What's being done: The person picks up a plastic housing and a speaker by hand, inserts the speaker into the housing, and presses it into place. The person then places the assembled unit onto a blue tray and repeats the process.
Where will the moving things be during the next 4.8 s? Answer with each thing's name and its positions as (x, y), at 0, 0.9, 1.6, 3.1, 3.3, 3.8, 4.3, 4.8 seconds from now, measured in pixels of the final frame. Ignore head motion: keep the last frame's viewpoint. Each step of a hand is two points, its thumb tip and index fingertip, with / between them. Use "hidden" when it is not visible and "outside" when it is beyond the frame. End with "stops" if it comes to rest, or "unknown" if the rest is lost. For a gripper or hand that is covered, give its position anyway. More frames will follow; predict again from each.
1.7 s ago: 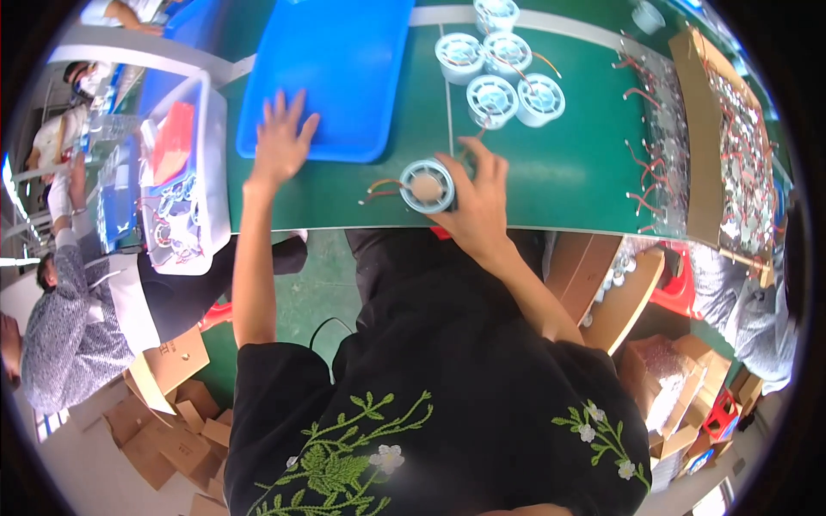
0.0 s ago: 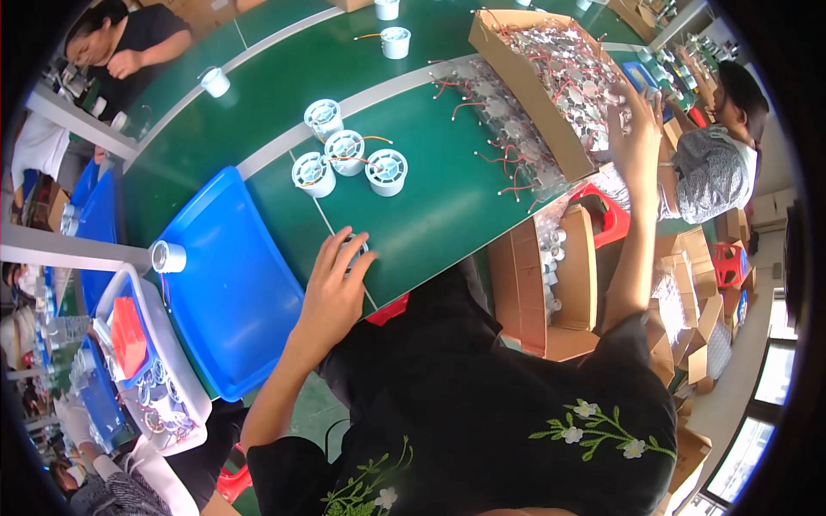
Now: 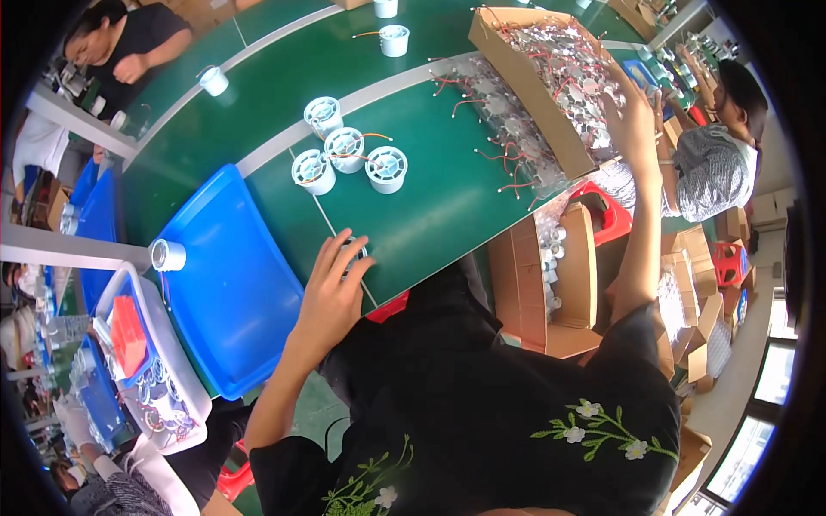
small round speaker with red wire: hidden hidden hidden (661, 8) (650, 9) (500, 102) (490, 135) (504, 120)
left hand: (362, 281)/(371, 255) (343, 294)/(338, 285) (323, 286)/(318, 271) (370, 249)/(363, 222) (462, 181)/(431, 129) (443, 185)/(452, 177) (432, 205)/(448, 200) (450, 189)/(452, 171)
right hand: (608, 92)/(605, 69) (619, 37)/(618, 24) (634, 23)/(636, 13) (675, 11)/outside (668, 20)/outside (508, 104)/(479, 80) (486, 147)/(456, 125) (502, 135)/(491, 115)

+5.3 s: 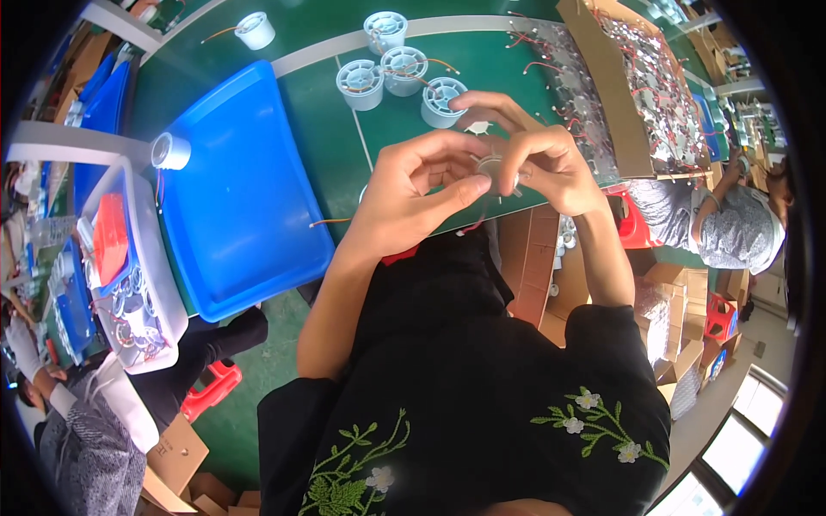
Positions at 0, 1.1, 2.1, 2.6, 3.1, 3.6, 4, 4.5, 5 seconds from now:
light blue round plastic housing: (366, 197) (366, 197) (369, 208) (379, 210) (378, 204) stops
small round speaker with red wire: (494, 174) (441, 184) (387, 203) (391, 205) (391, 198) stops
left hand: (485, 188)/(492, 156) (410, 227)/(412, 195) (356, 219)/(358, 218) (362, 218)/(358, 218) (372, 216)/(361, 182) (390, 226)/(373, 185) unknown
right hand: (503, 176)/(489, 166) (448, 209)/(428, 164) (407, 213)/(377, 192) (404, 218)/(378, 197) (406, 210)/(379, 180) stops

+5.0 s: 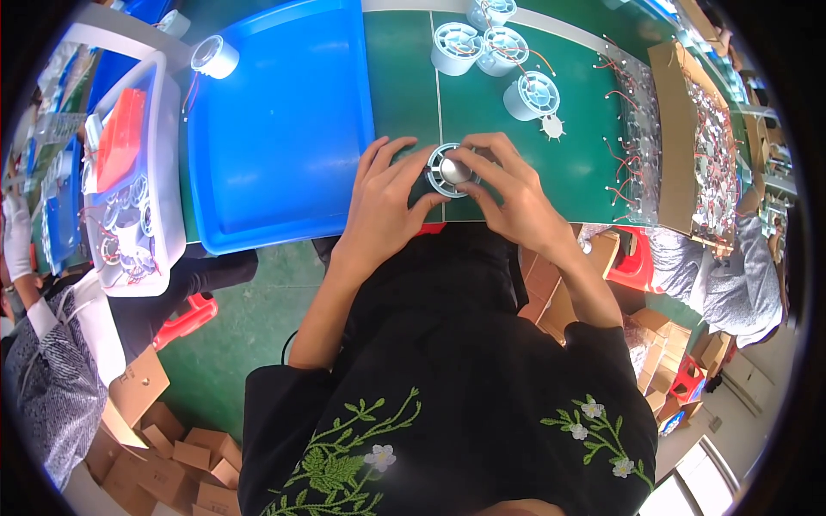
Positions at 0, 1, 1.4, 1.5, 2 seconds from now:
left hand: (437, 195)/(439, 151) (449, 196)/(445, 152) (460, 168)/(451, 145) (463, 171)/(454, 147) (451, 201)/(450, 146)
right hand: (467, 187)/(454, 153) (462, 169)/(457, 143) (457, 166)/(458, 148) (459, 166)/(459, 149) (477, 186)/(464, 156)

